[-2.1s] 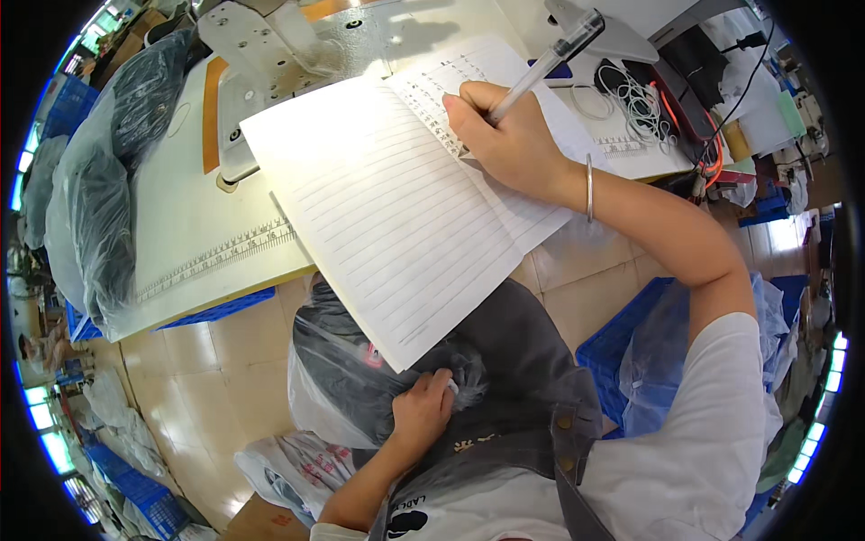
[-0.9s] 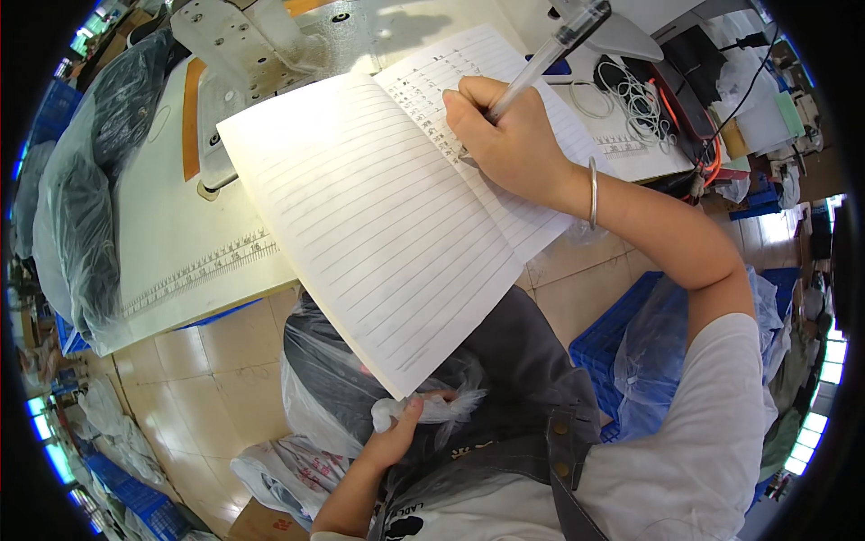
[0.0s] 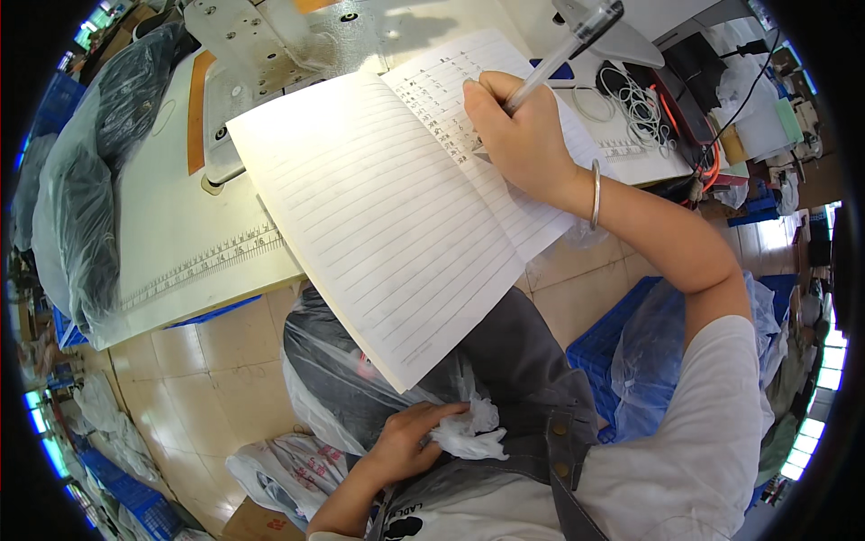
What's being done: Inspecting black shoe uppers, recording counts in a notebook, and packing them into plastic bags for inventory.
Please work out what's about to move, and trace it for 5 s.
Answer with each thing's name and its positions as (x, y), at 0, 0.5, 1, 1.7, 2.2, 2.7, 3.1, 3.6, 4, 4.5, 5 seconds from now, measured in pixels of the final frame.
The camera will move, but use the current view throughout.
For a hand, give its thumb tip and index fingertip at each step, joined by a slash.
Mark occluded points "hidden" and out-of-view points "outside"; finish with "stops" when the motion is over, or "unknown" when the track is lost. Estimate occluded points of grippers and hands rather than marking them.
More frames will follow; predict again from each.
clear pen with black grip: (547, 68) (571, 44) (543, 99) stops
translucent plastic bag with red sticker: (365, 379) (377, 376) (374, 402) (439, 430) (443, 389) (447, 373) (452, 357) (435, 381) (470, 397) (517, 355) (459, 373)
stack of black shoe uppers: (351, 368) (372, 365) (370, 388) (424, 415) (426, 380) (424, 370) (431, 349) (419, 381) (467, 394) (536, 384) (471, 364)
left hand: (445, 439)/(458, 410) (454, 441)/(457, 417) (472, 459)/(494, 426) (491, 465)/(502, 451) (538, 417)/(531, 416) (603, 426)/(602, 417) (397, 348)/(384, 339) (322, 323)/(321, 329) (296, 327)/(304, 338) (418, 370)/(404, 348) (286, 346)/(285, 346)
right hand: (467, 97)/(491, 128) (494, 64)/(509, 103) (605, 203)/(613, 179) (605, 406)/(605, 408) (596, 411)/(596, 406) (533, 404)/(512, 392) (467, 336)/(478, 277) (474, 374)/(463, 326) (538, 405)/(511, 351) (584, 392)/(543, 328) (556, 354)/(531, 319)

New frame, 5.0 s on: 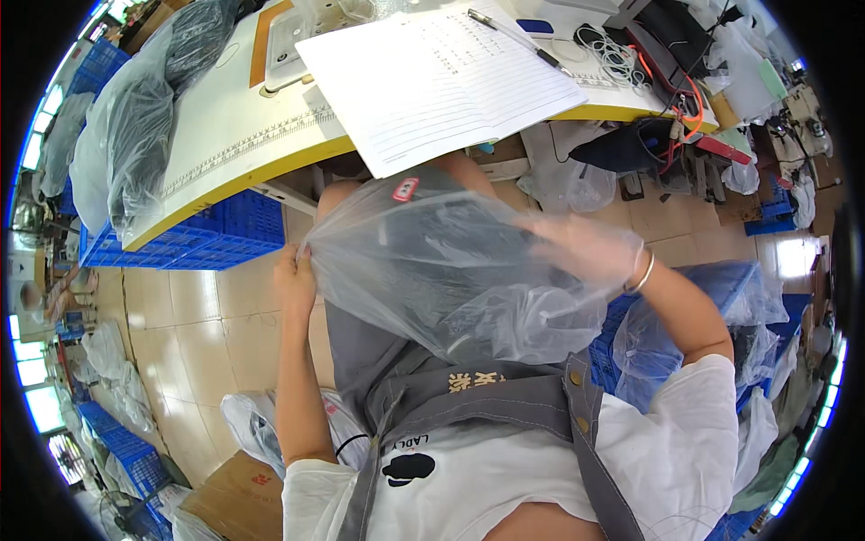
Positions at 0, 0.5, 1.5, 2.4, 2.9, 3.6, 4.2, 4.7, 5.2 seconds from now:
translucent plastic bag with red sticker: (453, 268) (423, 262) (416, 311) (343, 308) stops
stack of black shoe uppers: (462, 250) (450, 263) (520, 243) (416, 304) (411, 298) (421, 294) (421, 291) (419, 292) (446, 274)
left hand: (303, 248)/(303, 252) (320, 230)/(306, 185) (310, 266)/(304, 274) (427, 304)/(436, 288) (430, 310)/(431, 289) (434, 319)/(436, 296) (434, 324)/(435, 296) (433, 324)/(432, 290) (420, 295)/(435, 267)
right hand: (541, 249)/(518, 214) (518, 252)/(484, 246) (614, 310)/(602, 281) (449, 353)/(437, 282) (457, 354)/(433, 275) (479, 320)/(451, 287) (474, 354)/(441, 274) (490, 334)/(454, 273) (514, 247)/(483, 202)

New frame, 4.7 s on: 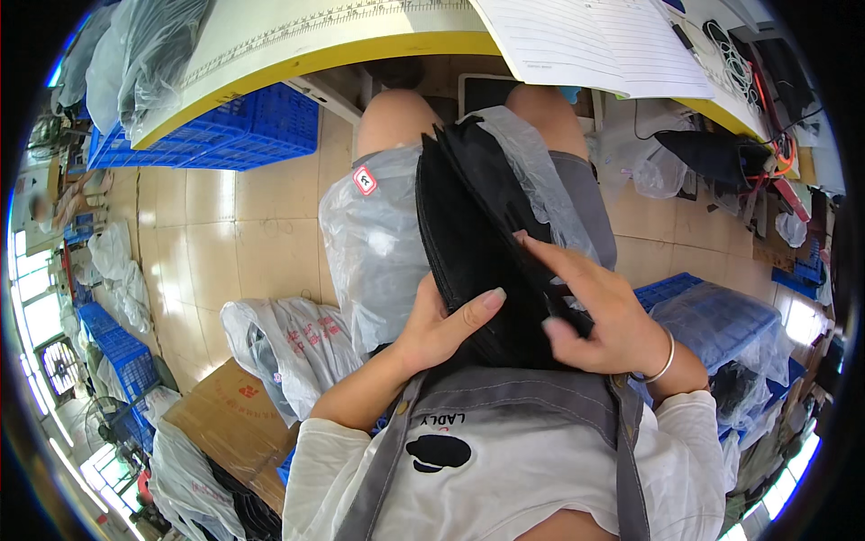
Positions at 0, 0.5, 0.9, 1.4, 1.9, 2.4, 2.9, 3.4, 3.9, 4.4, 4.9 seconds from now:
clear pen with black grip: (672, 23) (672, 23) (672, 23) (672, 23) (672, 23) (672, 23) (672, 23) (672, 23) (672, 23) outside (708, 21)
stack of black shoe uppers: (489, 246) (519, 229) (518, 236) (521, 228) (512, 224) (517, 224) (517, 220) (508, 237) (504, 235) (506, 226) (499, 238)
left hand: (500, 292)/(501, 245) (489, 249)/(507, 217) (478, 241)/(493, 215) (499, 235)/(513, 212) (453, 254)/(499, 238) (445, 227)/(502, 228) (457, 232)/(499, 210) (478, 240)/(497, 218) (473, 242)/(501, 213) (480, 240)/(484, 212) (483, 218)/(472, 197)
right hand: (559, 316)/(541, 237) (598, 219)/(576, 157) (594, 199)/(570, 156) (598, 197)/(585, 157) (597, 188)/(593, 155) (606, 168)/(598, 136) (606, 173)/(600, 131) (555, 224)/(536, 199) (653, 174)/(641, 146) (693, 47)/(661, 16) (705, 32)/(703, 23)

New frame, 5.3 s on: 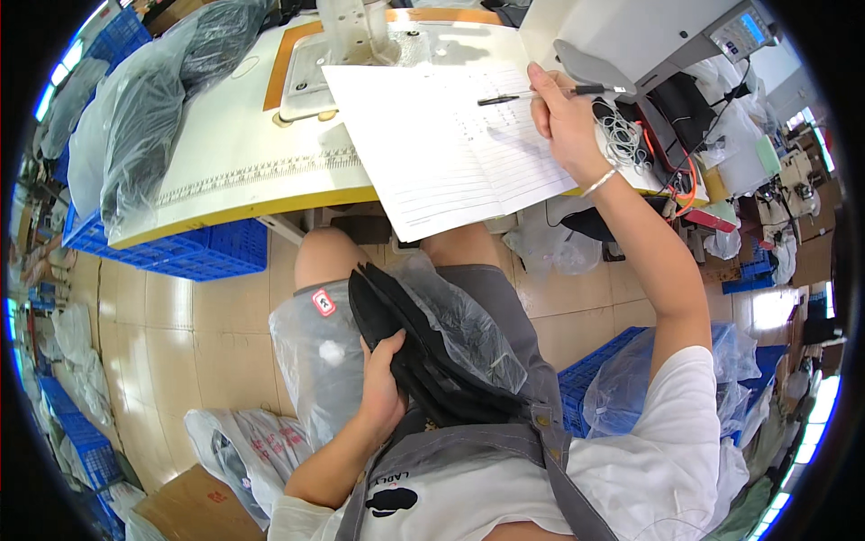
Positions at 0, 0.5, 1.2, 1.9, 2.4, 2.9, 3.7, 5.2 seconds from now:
clear pen with black grip: (554, 92) (582, 150) (573, 88) (570, 90) (564, 89) (570, 83) (580, 89) (562, 91)
stack of black shoe uppers: (416, 352) (412, 349) (416, 345) (422, 352) (423, 350) (418, 349) (438, 336) (443, 325)
left hand: (396, 334)/(407, 324) (395, 331)/(406, 324) (414, 328)/(394, 316) (402, 333)/(400, 317) (402, 331)/(405, 321) (379, 325)/(407, 325) (433, 351)/(406, 315) (436, 351)/(420, 312)
right hand: (542, 66)/(529, 81) (536, 98)/(520, 102) (535, 68)/(514, 94) (514, 94)/(533, 116) (513, 97)/(532, 117) (527, 93)/(533, 111) (533, 78)/(540, 102) (507, 79)/(511, 105)

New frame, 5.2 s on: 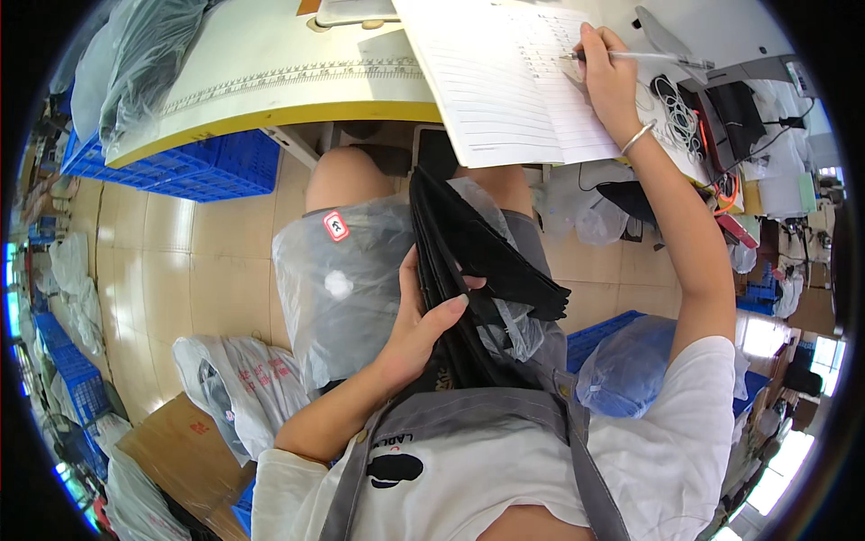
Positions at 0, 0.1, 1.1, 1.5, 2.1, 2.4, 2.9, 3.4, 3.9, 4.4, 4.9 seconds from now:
clear pen with black grip: (639, 57) (642, 56) (623, 45) (661, 52) (639, 87) stops
translucent plastic bag with red sticker: (357, 287) (357, 287) (357, 287) (357, 287) (357, 287) (357, 287) (380, 287) (404, 269) (349, 266) (252, 246) (251, 251)
stack of black shoe uppers: (470, 273) (469, 274) (457, 281) (449, 288) (443, 296) (476, 284) (553, 263) (601, 265) (714, 197) (478, 301) (369, 285)
left hand: (461, 302)/(444, 254) (460, 302)/(446, 256) (451, 305)/(427, 253) (445, 287)/(419, 252) (425, 271)/(420, 256) (480, 268)/(435, 239) (491, 283)/(477, 235) (512, 247)/(527, 237) (344, 236)/(353, 216) (345, 175)/(339, 180) (398, 257)/(381, 221)
right hand: (581, 28)/(578, 56) (583, 27)/(579, 53) (567, 43)/(580, 71) (598, 42)/(606, 70) (639, 117)/(655, 110) (493, 375)/(504, 246) (599, 305)/(593, 241) (652, 323)/(657, 253) (759, 333)/(782, 257) (565, 314)/(523, 184) (424, 266)/(368, 194)

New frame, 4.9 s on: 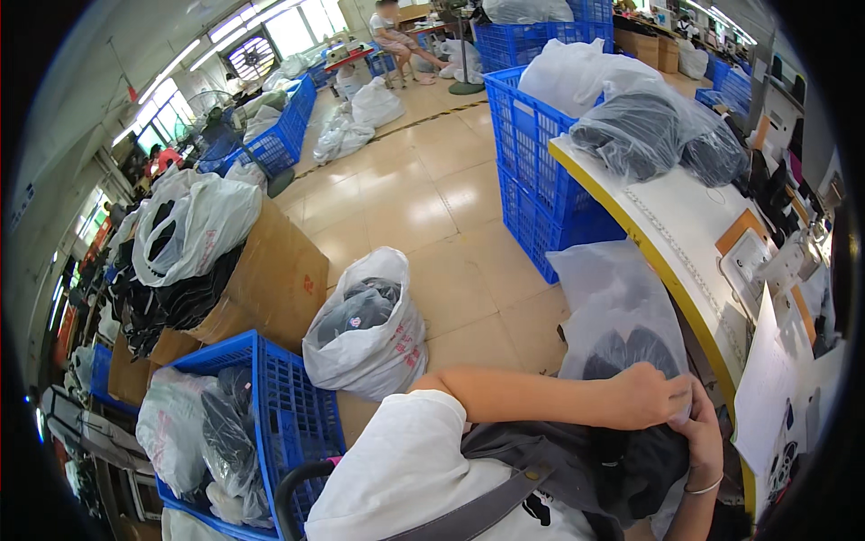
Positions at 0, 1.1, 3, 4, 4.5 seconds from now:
translucent plastic bag with red sticker: (619, 325) (595, 371) (593, 418) (582, 423) (602, 424)
stack of black shoe uppers: (632, 406) (595, 402) (568, 439) (586, 434) (599, 429)
left hand: (659, 409)/(676, 387) (527, 422)/(534, 415) (624, 475)/(609, 469) (617, 481)/(641, 467) (623, 506)/(642, 496)
right hand: (669, 422)/(678, 371) (636, 459)/(642, 471) (663, 513)/(675, 491) (634, 487)/(645, 484) (640, 509)/(659, 492)

